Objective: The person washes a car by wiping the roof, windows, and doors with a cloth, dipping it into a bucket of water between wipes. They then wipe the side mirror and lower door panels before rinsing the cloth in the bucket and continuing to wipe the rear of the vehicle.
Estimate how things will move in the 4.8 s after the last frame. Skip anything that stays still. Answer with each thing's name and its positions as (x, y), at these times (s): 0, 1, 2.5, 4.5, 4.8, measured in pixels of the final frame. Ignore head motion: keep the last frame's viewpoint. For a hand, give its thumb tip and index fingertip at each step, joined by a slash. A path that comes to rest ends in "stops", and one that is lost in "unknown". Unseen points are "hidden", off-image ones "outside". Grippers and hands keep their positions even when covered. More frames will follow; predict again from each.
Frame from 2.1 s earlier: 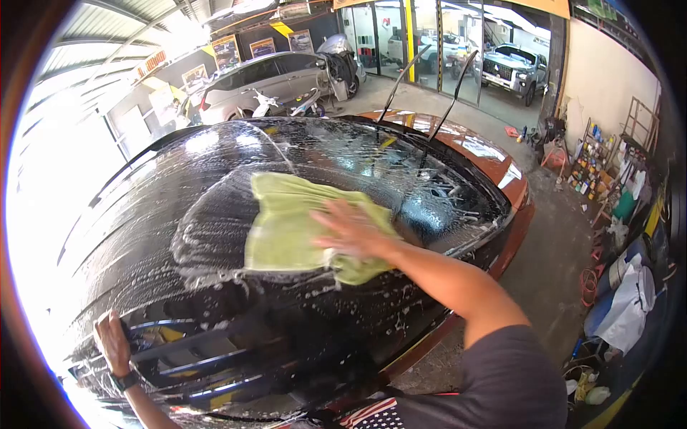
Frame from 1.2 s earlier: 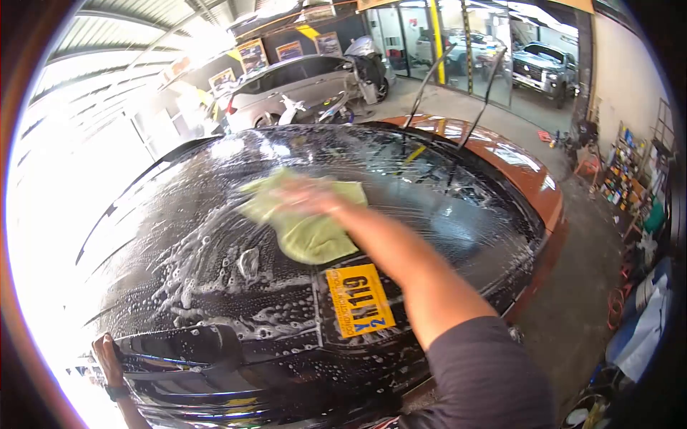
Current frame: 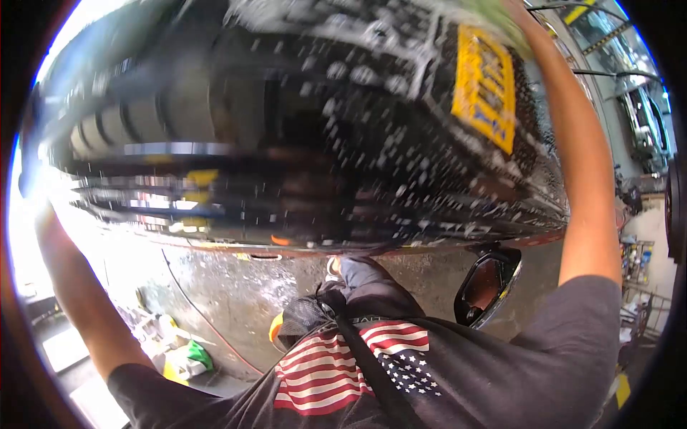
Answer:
light green cloth: (496, 15) (560, 179) (550, 36) (564, 250) (490, 304)
right hand: outside (567, 190)/(570, 141) (542, 18)/outside (545, 231)/(558, 237) (414, 303)/(431, 420)

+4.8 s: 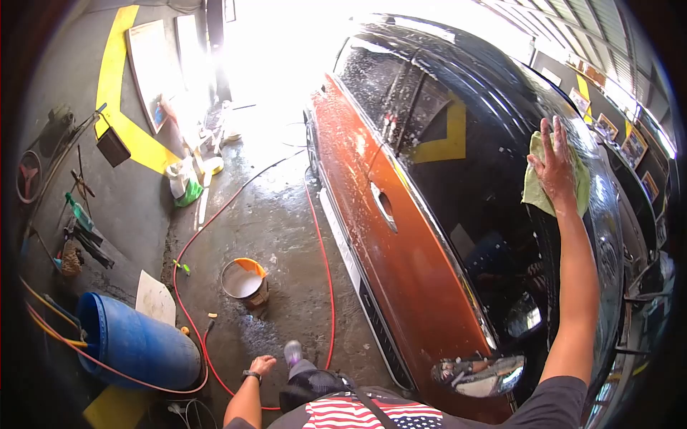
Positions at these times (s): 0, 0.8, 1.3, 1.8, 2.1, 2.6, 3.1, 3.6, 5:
light green cloth: (555, 177) (548, 257) (442, 71) (494, 269) (444, 115) (502, 246) (461, 263) (429, 198) (391, 186)
left hand: (274, 361)/(272, 360) (236, 237)/(236, 240) (366, 98)/(369, 94) (397, 100)/(400, 83) (397, 99)/(399, 83) (396, 99)/(399, 83) (397, 99)/(400, 83) (390, 109)/(394, 93) (390, 117)/(392, 100)
right hand: (535, 160)/(546, 126) (541, 245)/(566, 228) (408, 67)/(426, 51) (521, 251)/(528, 275) (421, 94)/(436, 86) (513, 230)/(530, 229) (456, 247)/(465, 258) (440, 209)/(455, 212) (382, 175)/(398, 176)

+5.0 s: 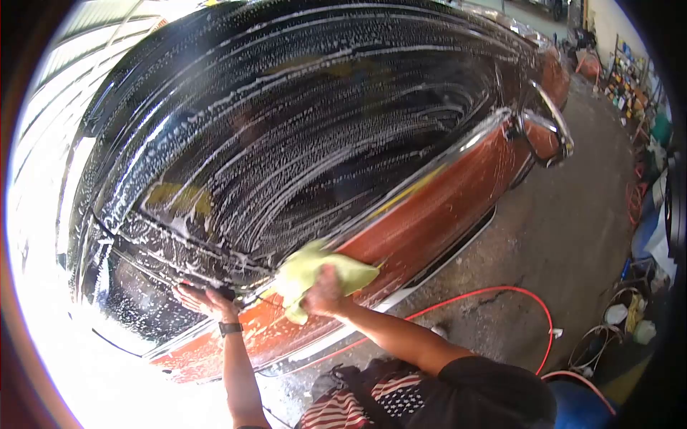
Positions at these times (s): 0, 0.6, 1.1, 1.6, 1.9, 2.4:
light green cloth: (320, 279) (350, 268) (362, 257) (356, 297) (369, 294) (412, 229)
left hand: (210, 289)/(179, 286) (203, 322)/(188, 308) (203, 323)/(188, 308) (208, 322)/(192, 306) (211, 324)/(193, 308) (294, 279)/(268, 262)
right hand: (305, 294)/(302, 271) (319, 254)/(363, 246) (359, 236)/(394, 207) (360, 285)/(367, 273) (382, 277)/(385, 271) (386, 244)/(389, 215)

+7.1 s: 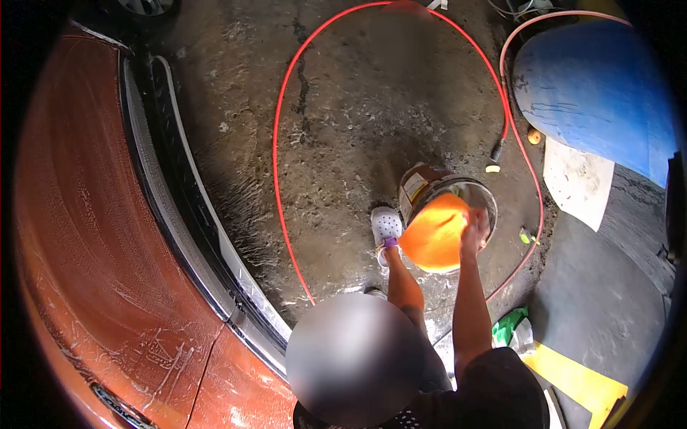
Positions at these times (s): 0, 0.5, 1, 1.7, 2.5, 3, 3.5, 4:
orange and gray cloth: hidden hidden hidden hidden hidden (108, 379) (42, 184) (161, 383)

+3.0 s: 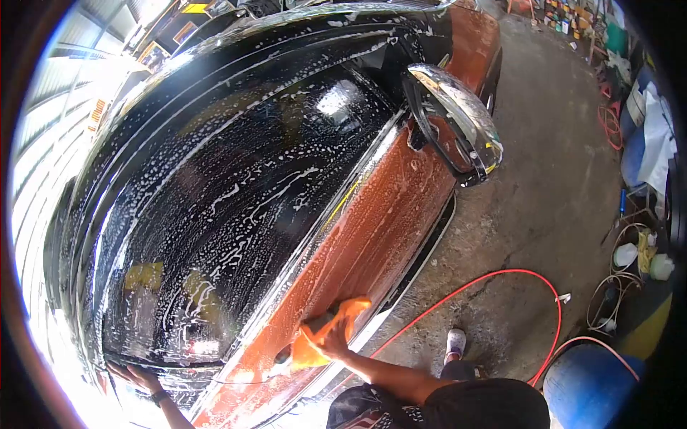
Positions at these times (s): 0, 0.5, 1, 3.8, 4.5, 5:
orange and gray cloth: (327, 332) (409, 226) (321, 351) (447, 189) (307, 369) (345, 317)
left hand: (126, 367)/(106, 363) (128, 365)/(107, 361) (156, 389)/(132, 382) (253, 341)/(236, 321) (236, 368)/(220, 352) (229, 380)/(210, 367)
right hand: (312, 329)/(334, 306) (418, 205)/(413, 203) (315, 334)/(333, 326) (455, 172)/(456, 168) (331, 334)/(327, 326) (354, 319)/(348, 306)

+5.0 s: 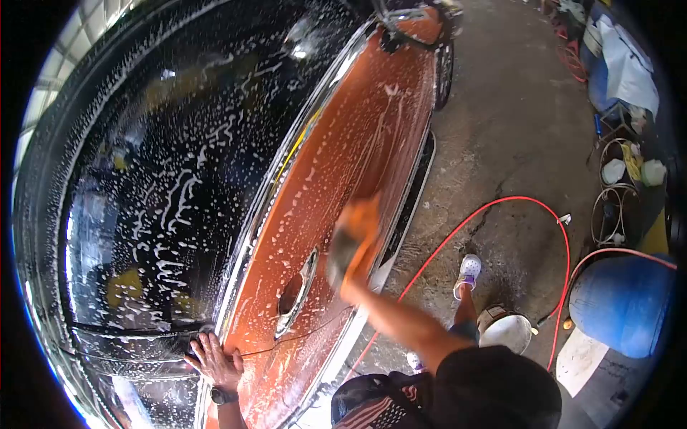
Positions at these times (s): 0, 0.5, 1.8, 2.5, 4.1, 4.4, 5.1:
orange and gray cloth: (355, 241) (407, 130) (405, 191) (426, 102) (438, 1) (424, 9) outside
left hand: (233, 350)/(207, 334) (251, 303)/(224, 275) (297, 223)/(276, 182) (293, 211)/(283, 171) (352, 149)/(335, 130) (343, 144)/(328, 128) (345, 105)/(330, 94)
right hand: (366, 238)/(356, 229) (418, 107)/(401, 103) (407, 186)/(405, 186) (432, 84)/(430, 85) outside (410, 9)/(413, 7) outside

